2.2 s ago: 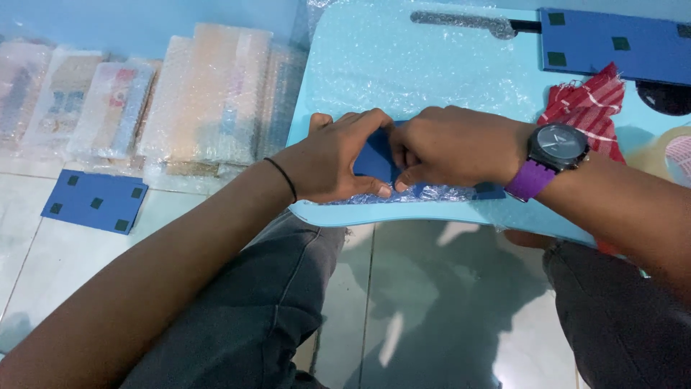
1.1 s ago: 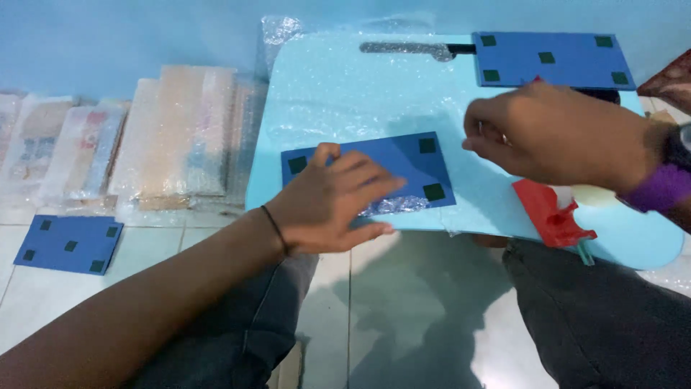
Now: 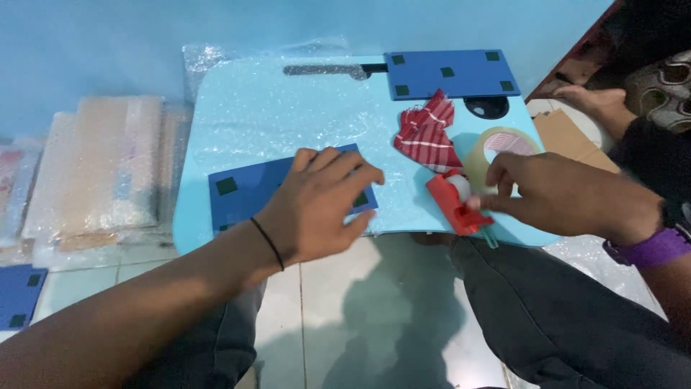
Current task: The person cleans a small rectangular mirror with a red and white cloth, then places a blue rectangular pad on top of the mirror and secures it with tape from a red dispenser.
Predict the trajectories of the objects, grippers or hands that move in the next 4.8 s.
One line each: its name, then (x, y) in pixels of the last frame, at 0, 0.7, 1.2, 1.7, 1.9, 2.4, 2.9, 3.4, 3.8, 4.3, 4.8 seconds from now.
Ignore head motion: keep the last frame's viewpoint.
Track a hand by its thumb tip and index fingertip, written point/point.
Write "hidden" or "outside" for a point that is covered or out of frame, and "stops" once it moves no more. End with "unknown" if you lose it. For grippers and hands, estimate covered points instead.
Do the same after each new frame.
red tape dispenser: (458, 203) (453, 184) (426, 146) (419, 131) (421, 131) (426, 138) (421, 165) (451, 175) (436, 176) stops
small piece of clear tape: hidden hidden hidden hidden hidden hidden (506, 130) (478, 132) (459, 124) (437, 138) (429, 105)
left hand: (363, 211)/(379, 184) (443, 214)/(456, 132) (423, 187)/(443, 99) (421, 174)/(429, 86) (428, 172)/(427, 78) (435, 176)/(428, 87) (429, 202)/(429, 108) (461, 210)/(463, 138) (460, 150)/(458, 157) (442, 164)/(446, 156) (340, 216)/(331, 192)
right hand: (479, 204)/(501, 195) (471, 188)/(474, 208) (454, 173)/(475, 198) (451, 160)/(470, 190) (452, 165)/(455, 192) (455, 167)/(460, 189) (527, 120)/(513, 141) (496, 131)/(483, 146) (475, 119)/(458, 123) (443, 151)/(432, 117) (453, 99)/(442, 92)

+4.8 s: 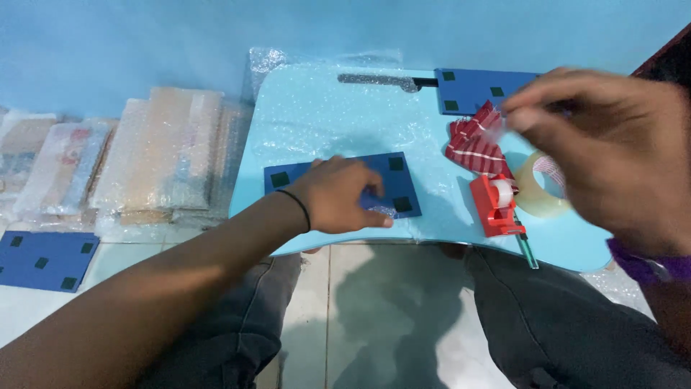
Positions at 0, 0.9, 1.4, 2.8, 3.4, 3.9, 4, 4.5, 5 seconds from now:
clear bubble wrap sheet: (335, 121) (333, 124) (335, 125) (334, 125) (344, 126) (346, 130) (344, 129) (347, 127) (340, 126)
small piece of clear tape: (494, 128) (382, 206) hidden hidden hidden hidden hidden hidden hidden
left hand: (383, 223)/(374, 199) (368, 210)/(363, 204) (364, 206)/(363, 196) (380, 195)/(387, 176) (418, 240)/(418, 225) (410, 205)/(409, 213) (406, 199)/(410, 195) (406, 203)/(411, 198) (405, 206)/(407, 205)
right hand: (520, 125)/(510, 116) (391, 204)/(384, 202) (380, 209)/(378, 208) (442, 248)/(432, 222) (444, 249)/(434, 222) (441, 214)/(438, 209) (438, 209)/(433, 203) (434, 195)/(429, 185) (517, 188)/(538, 183)

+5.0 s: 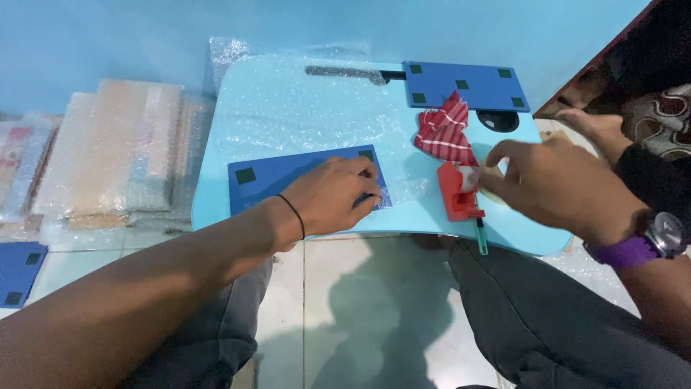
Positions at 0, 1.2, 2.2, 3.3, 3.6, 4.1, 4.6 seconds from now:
red tape dispenser: (460, 191) (411, 126) (372, 119) (375, 104) (446, 119) (546, 229) (534, 223)
small piece of clear tape: hidden hidden (415, 149) (512, 43) (506, 48) (570, 147) (607, 205)
left hand: (372, 200)/(374, 199) (408, 106)/(419, 91) (367, 50)/(361, 76) (333, 42)/(361, 63) (413, 89)/(425, 65) (387, 233)/(395, 214) (373, 190)/(373, 197)
right hand: (477, 178)/(496, 172) (428, 175)/(435, 147) (430, 159)/(422, 182) (486, 145)/(508, 65) (469, 172)/(519, 66) (571, 267)/(607, 212) (610, 217)/(620, 204)

